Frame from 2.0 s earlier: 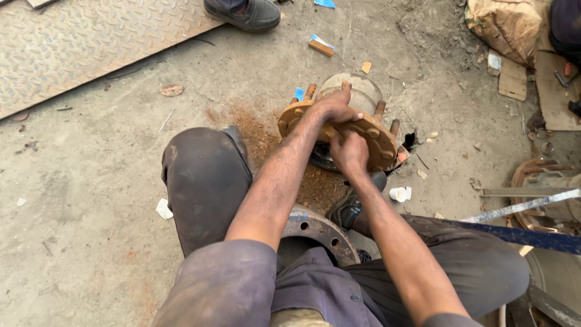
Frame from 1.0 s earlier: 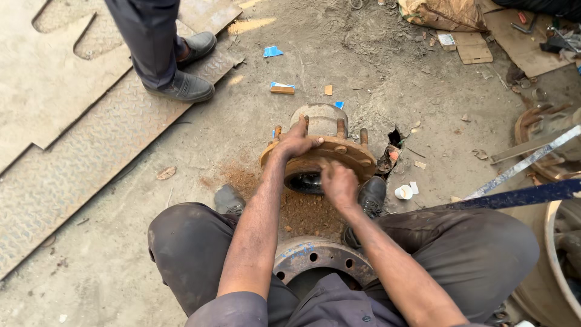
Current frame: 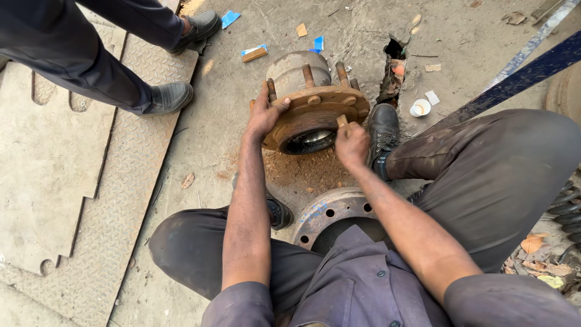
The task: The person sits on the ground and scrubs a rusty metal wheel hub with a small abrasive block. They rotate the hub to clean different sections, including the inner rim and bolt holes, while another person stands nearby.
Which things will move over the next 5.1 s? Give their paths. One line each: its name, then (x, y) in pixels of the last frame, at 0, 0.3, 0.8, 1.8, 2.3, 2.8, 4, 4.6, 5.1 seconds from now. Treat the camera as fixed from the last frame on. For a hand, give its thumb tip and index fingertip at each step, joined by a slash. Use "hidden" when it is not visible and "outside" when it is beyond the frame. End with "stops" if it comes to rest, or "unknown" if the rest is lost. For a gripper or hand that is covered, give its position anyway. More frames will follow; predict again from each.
rusty metal wheel hub: (308, 107) (308, 107) (306, 108) (306, 107) (266, 114) (260, 97) (266, 106) stops
small brown abrasive block: (342, 122) (322, 123) (324, 124) (369, 87) (316, 85) (291, 36) (333, 81) (306, 91) (308, 94)
left hand: (289, 102)/(264, 83) (288, 100)/(262, 82) (288, 102)/(262, 84) (274, 93)/(269, 90) (216, 104)/(220, 98) (196, 98)/(213, 106) (243, 72)/(218, 70) (279, 92)/(248, 57) (286, 112)/(249, 55)
right hand: (343, 125)/(342, 135) (323, 127)/(324, 139) (326, 129)/(326, 136) (368, 93)/(365, 93) (317, 90)/(314, 94) (298, 43)/(295, 52) (334, 88)/(329, 94) (308, 101)/(311, 100) (313, 101)/(314, 112)

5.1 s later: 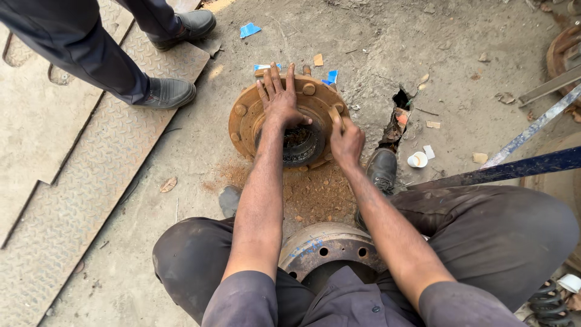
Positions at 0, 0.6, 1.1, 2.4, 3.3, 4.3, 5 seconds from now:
small brown abrasive block: (335, 114) (335, 108) (333, 109) (325, 126) (314, 117) (321, 154) (319, 139)
left hand: (311, 126)/(289, 65) (304, 129)/(291, 69) (302, 127)/(292, 70) (299, 128)/(287, 71) (292, 125)/(278, 72) (296, 126)/(282, 70) (294, 126)/(283, 69)
right hand: (339, 121)/(337, 133) (338, 107)/(337, 117) (334, 109)/(332, 116) (329, 129)/(325, 138) (316, 116)/(316, 121) (322, 152)/(318, 165) (319, 136)/(314, 156)

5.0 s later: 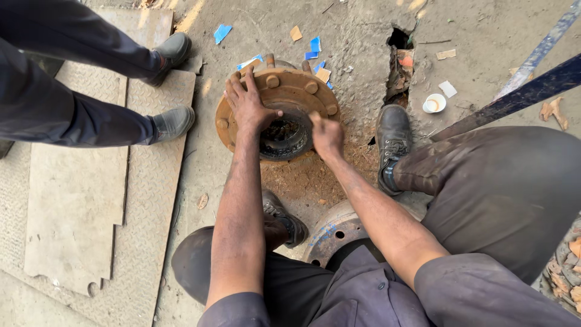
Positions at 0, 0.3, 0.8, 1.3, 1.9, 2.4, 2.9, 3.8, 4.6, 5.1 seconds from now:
rusty metal wheel hub: (278, 112) (280, 110) (281, 108) (281, 110) (280, 108) (282, 108) (279, 109) (272, 113) (270, 114) (267, 116)
small brown abrasive block: (316, 118) (320, 119) (312, 109) (314, 110) (319, 117) (325, 118) (329, 129) (329, 107) (334, 110) (327, 112)
right hand: (314, 115)/(317, 137) (318, 114)/(318, 135) (311, 108)/(310, 125) (314, 109)/(315, 130) (320, 116)/(318, 135) (325, 115)/(323, 135) (329, 125)/(327, 144) (330, 107)/(330, 123) (335, 109)/(334, 125) (325, 112)/(324, 123)

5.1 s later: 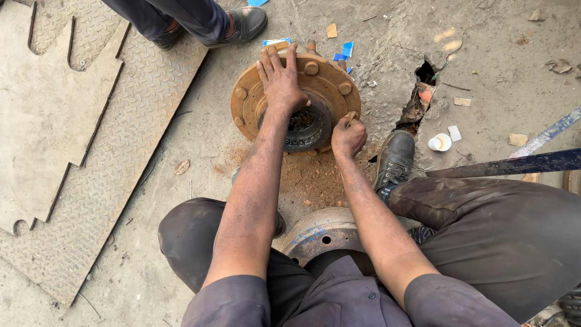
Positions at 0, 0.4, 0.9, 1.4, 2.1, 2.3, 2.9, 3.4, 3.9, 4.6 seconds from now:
small brown abrasive block: (350, 117) (350, 125) (352, 116) (336, 91) (337, 104) (339, 108) (322, 90) (326, 83) (326, 81) (332, 90)
right hand: (348, 117)/(343, 126) (349, 124)/(346, 135) (352, 118)/(345, 127) (335, 92)/(333, 108) (340, 107)/(339, 120) (342, 110)/(342, 123) (327, 92)/(329, 102) (331, 86)/(332, 100) (332, 82)/(331, 95) (335, 93)/(337, 97)

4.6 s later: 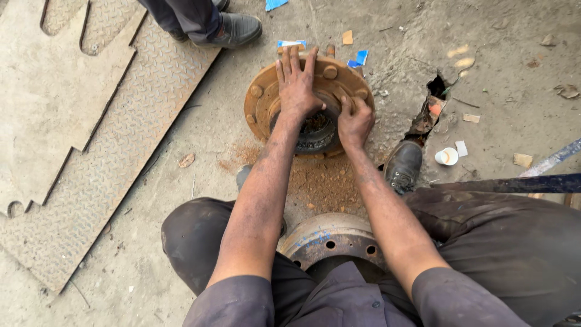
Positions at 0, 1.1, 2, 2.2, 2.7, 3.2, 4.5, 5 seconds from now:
small brown abrasive block: (343, 97) (349, 100) (336, 94) (333, 92) (326, 90) (332, 90) (348, 109) (349, 113)
left hand: (325, 110)/(313, 47) (324, 111)/(313, 48) (326, 110)/(303, 52) stops
right hand: (346, 100)/(347, 104) (353, 101)/(352, 109) (343, 93)/(343, 98) (338, 91)/(339, 95) (332, 91)/(334, 94) (335, 89)/(336, 98) (352, 114)/(350, 120) (353, 117)/(349, 125)

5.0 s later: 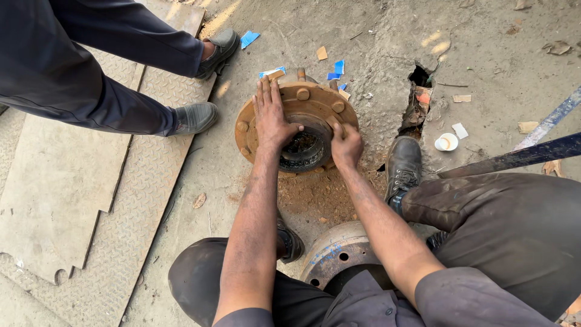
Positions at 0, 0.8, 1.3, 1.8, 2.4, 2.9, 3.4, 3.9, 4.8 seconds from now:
small brown abrasive block: (333, 123) (339, 129) (344, 134) (345, 135) (341, 134) (339, 136) (340, 128) stops
right hand: (337, 125)/(337, 134) (344, 133)/(341, 139) (347, 137)/(342, 142) (348, 139)/(342, 143) (344, 137)/(337, 147) (342, 140)/(337, 154) (345, 132)/(336, 141) (342, 133)/(336, 146) (343, 131)/(338, 140)

